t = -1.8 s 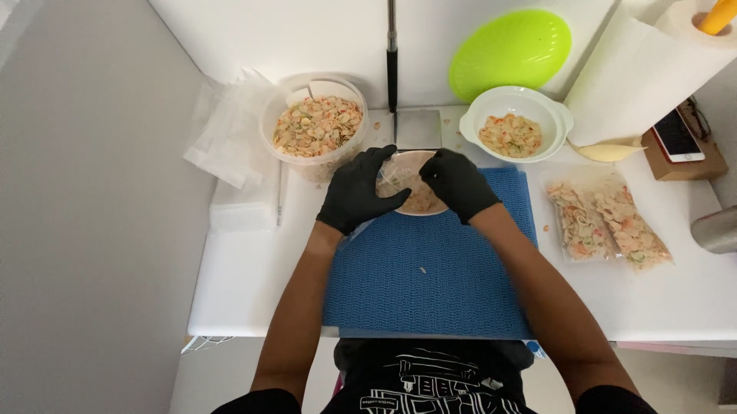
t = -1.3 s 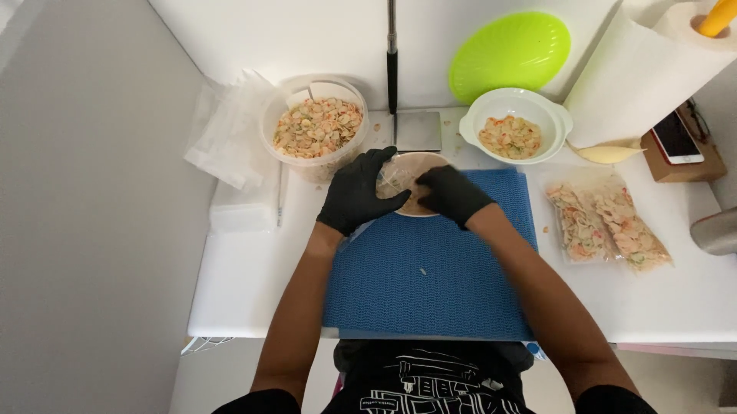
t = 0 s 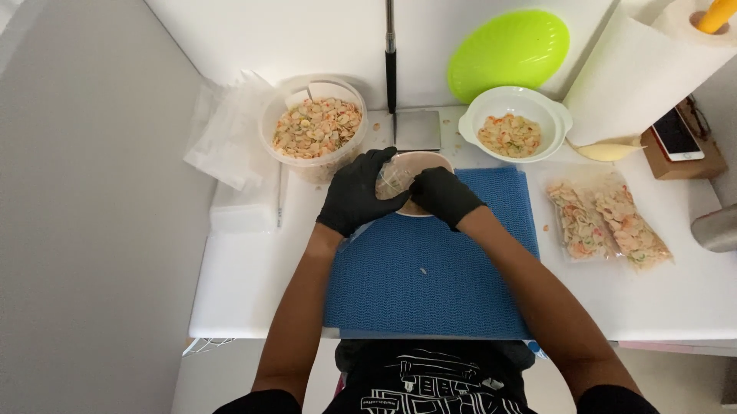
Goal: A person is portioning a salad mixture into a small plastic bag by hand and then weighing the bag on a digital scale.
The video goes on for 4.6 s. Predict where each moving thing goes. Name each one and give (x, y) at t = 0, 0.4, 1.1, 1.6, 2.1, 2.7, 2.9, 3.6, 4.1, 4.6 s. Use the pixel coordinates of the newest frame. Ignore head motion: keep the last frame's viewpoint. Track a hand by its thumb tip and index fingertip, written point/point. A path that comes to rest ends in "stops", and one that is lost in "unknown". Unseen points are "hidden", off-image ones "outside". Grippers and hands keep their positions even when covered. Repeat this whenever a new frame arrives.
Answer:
right hand: (406, 196)/(412, 184) (413, 161)/(422, 157) (414, 188)/(423, 174) (421, 152)/(421, 145) (416, 186)/(413, 181) (421, 171)/(425, 160) (400, 200)/(405, 182) (398, 170)/(399, 159) (413, 160)/(417, 155) (414, 189)/(412, 177)

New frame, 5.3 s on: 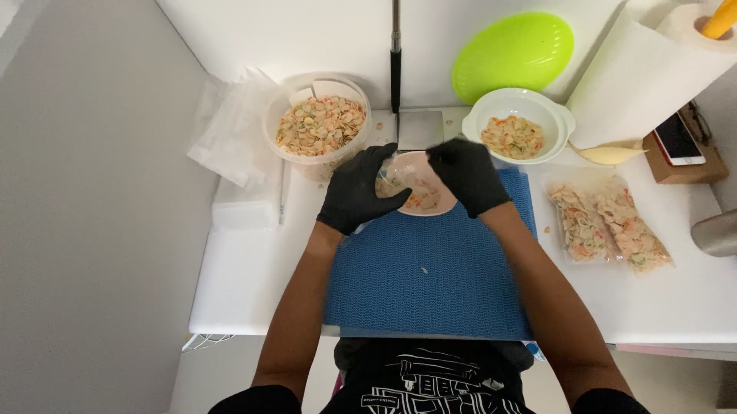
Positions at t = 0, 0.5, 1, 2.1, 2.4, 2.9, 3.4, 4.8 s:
right hand: (431, 154)/(432, 145) (403, 206)/(402, 183) (420, 180)/(424, 171) (421, 193)/(425, 179) (436, 160)/(432, 153) (391, 155)/(399, 153) (402, 157)/(409, 155) (410, 152)/(405, 146)

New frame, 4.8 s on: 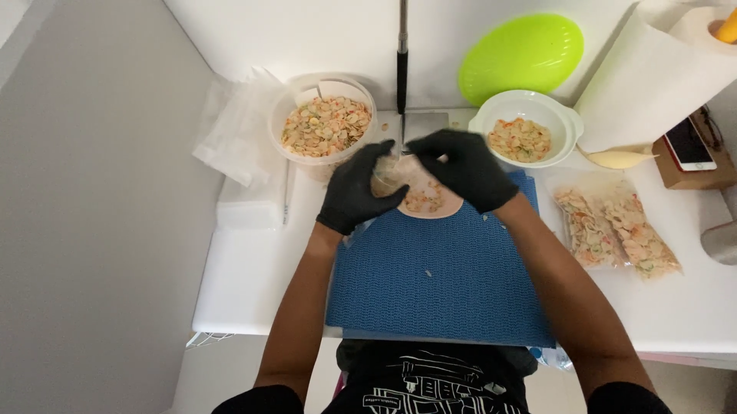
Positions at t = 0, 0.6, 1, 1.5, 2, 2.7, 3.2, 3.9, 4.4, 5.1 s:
small clear zip bag of flakes: (386, 181) (379, 180) (387, 183) (386, 183) (387, 182) (380, 178) (382, 179) (379, 178) (377, 177) (351, 171)
left hand: (409, 191)/(392, 141) (407, 187)/(389, 138) (417, 189)/(398, 144) (417, 192)/(398, 144) (417, 190)/(396, 141) (408, 182)/(387, 137) (410, 184)/(389, 139) (403, 181)/(382, 137) (404, 183)/(378, 135) (375, 169)/(341, 123)
right hand: (417, 153)/(411, 148) (411, 202)/(410, 193) (436, 171)/(437, 171) (427, 196)/(416, 177) (415, 204)/(415, 190) (437, 182)/(435, 167) (416, 203)/(414, 189) (439, 176)/(442, 164) (388, 156)/(392, 152) (450, 127)/(459, 126)

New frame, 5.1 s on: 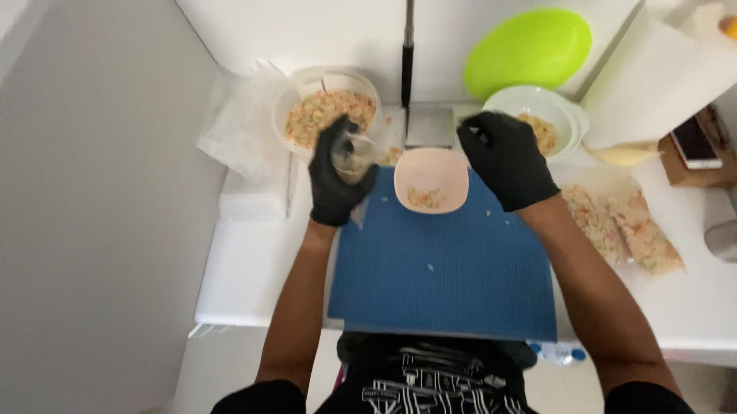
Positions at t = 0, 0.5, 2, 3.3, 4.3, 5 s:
small pink bowl: (431, 181) (434, 180) (443, 56) (434, 103) stops
small clear zip bag of flakes: (356, 164) (363, 169) (426, 149) (362, 115) (321, 134) (426, 179)
left hand: (379, 163)/(347, 116) (381, 171)/(358, 126) (429, 119)/(418, 85) (374, 129)/(362, 96) (357, 124)/(338, 93) (407, 129)/(400, 99)
right hand: (455, 123)/(464, 122) (464, 172)/(468, 166) (492, 72)/(498, 71) (462, 84)/(482, 86) (353, 169)/(359, 173) (438, 175)/(454, 155)

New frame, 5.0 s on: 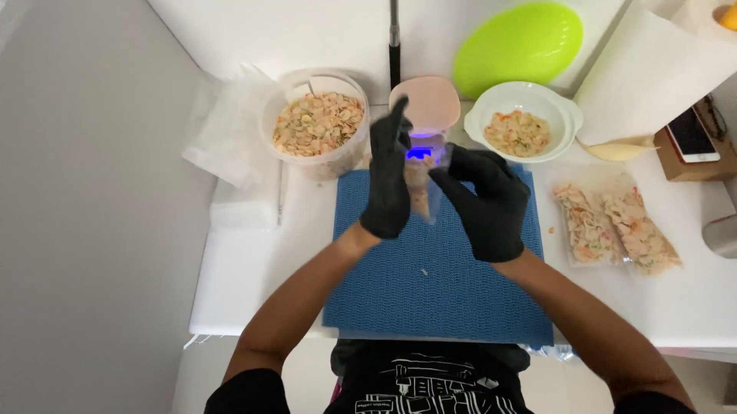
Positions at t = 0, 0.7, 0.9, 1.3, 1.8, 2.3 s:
small clear zip bag of flakes: (421, 178) (426, 181) (428, 179) (428, 180) (432, 186) (501, 174)
left hand: (401, 128)/(393, 97) (418, 153)/(408, 148) (418, 153)/(404, 148) (427, 161)/(417, 147) (434, 175)/(427, 160) (369, 140)/(391, 132)
right hand: (433, 173)/(449, 153) (460, 150)/(467, 150) (461, 147)/(469, 152) (448, 155)/(459, 161) (451, 162)/(451, 167) (548, 137)/(546, 139)

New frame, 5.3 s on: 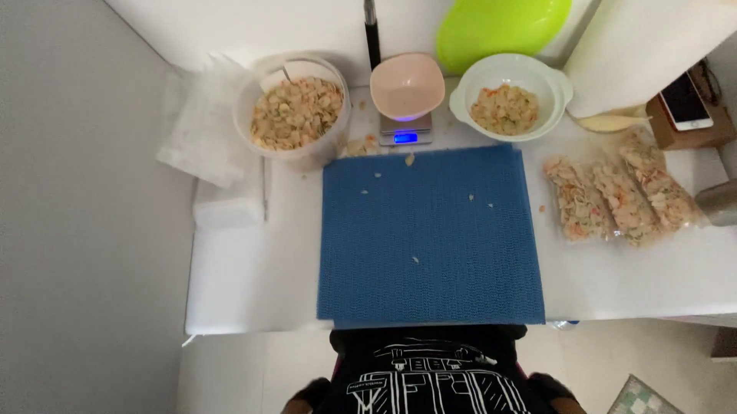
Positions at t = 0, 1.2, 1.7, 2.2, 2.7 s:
handful of dried flake mixture: hidden hidden hidden (327, 135) (318, 123)
left hand: (331, 413)/outside (300, 99)/(287, 92) (341, 147)/(326, 114) (325, 151)/(328, 129) (322, 139)/(319, 115)
right hand: (525, 406)/(528, 405) (416, 244)/(436, 252) (418, 244)/(438, 251) (419, 245)/(436, 251) (370, 241)/(393, 248)

